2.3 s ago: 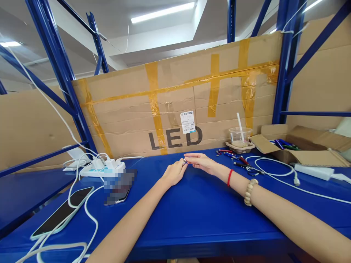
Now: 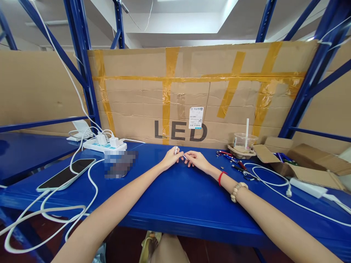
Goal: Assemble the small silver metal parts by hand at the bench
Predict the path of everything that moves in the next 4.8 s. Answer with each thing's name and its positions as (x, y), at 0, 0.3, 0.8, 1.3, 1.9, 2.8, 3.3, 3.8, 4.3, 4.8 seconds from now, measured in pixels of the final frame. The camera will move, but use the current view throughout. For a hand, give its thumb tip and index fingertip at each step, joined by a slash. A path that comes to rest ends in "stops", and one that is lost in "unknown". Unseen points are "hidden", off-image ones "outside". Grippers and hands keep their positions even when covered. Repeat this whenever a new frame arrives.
thin silver metal clip: (185, 157) (184, 156) (185, 153) (186, 156) (185, 156) (185, 156) (185, 157) (186, 153) (185, 151) (193, 160)
left hand: (184, 152)/(179, 153) (185, 153)/(180, 154) (188, 157)/(181, 155) (188, 157)/(180, 154) (185, 153)/(179, 154) (184, 154)/(182, 156) (184, 153)/(182, 155) (185, 152)/(182, 153) (191, 157)/(181, 152) (191, 157)/(180, 152)

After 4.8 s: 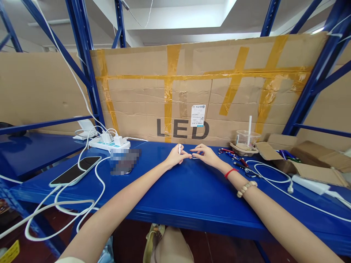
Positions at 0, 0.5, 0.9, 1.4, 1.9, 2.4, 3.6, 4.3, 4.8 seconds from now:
small silver metal cylinder: (180, 149) (181, 143) (188, 145) (192, 154) (197, 158) (196, 160) (196, 161) (196, 167) (195, 163)
left hand: (193, 154)/(183, 150) (192, 145)/(186, 146) (200, 146)/(194, 149) (194, 154)/(195, 160) (196, 160)/(197, 167) (195, 162)/(202, 159) (195, 162)/(200, 162) (196, 166)/(197, 168) (196, 165)/(200, 163)
right hand: (192, 155)/(190, 152) (191, 148)/(190, 151) (198, 148)/(198, 153) (205, 148)/(202, 150) (201, 156)/(198, 158) (199, 159)/(198, 161) (200, 162)/(198, 163) (199, 167)/(201, 169) (197, 163)/(202, 168)

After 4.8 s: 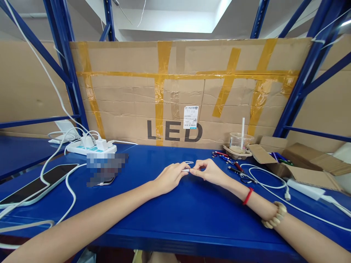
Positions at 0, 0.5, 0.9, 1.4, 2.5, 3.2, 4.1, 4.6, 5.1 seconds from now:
right hand: (189, 170)/(195, 175) (190, 166)/(194, 168) (194, 167)/(190, 165) (191, 173)/(195, 175) (189, 167)/(193, 169) (193, 167)/(191, 169) (192, 170)/(192, 171) stops

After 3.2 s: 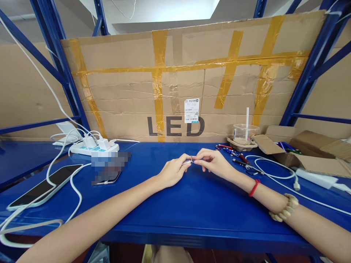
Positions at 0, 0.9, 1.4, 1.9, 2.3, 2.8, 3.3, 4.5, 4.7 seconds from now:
left hand: (190, 163)/(193, 161) (190, 165)/(194, 164) (191, 165)/(194, 162) (191, 168)/(191, 168) (191, 167)/(191, 169) (190, 162)/(194, 160) stops

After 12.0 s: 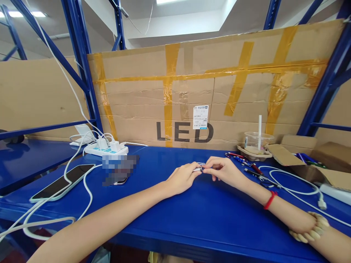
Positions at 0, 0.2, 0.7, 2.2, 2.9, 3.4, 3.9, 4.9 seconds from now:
small silver metal cylinder: (199, 169) (200, 169) (198, 169) (199, 167) (185, 158) (187, 159) (186, 160) hidden
left hand: (200, 171)/(203, 171) (200, 171)/(202, 172) (201, 171)/(201, 173) (199, 169)/(200, 168) (187, 160)/(185, 157) (189, 162)/(187, 160) (187, 163)/(188, 158) (188, 165)/(187, 164)
right hand: (204, 171)/(205, 172) (204, 171)/(207, 173) (200, 170)/(205, 173) (204, 170)/(204, 171) (186, 151)/(184, 158) (190, 157)/(185, 156) (186, 161)/(184, 156) (186, 162)/(184, 160)

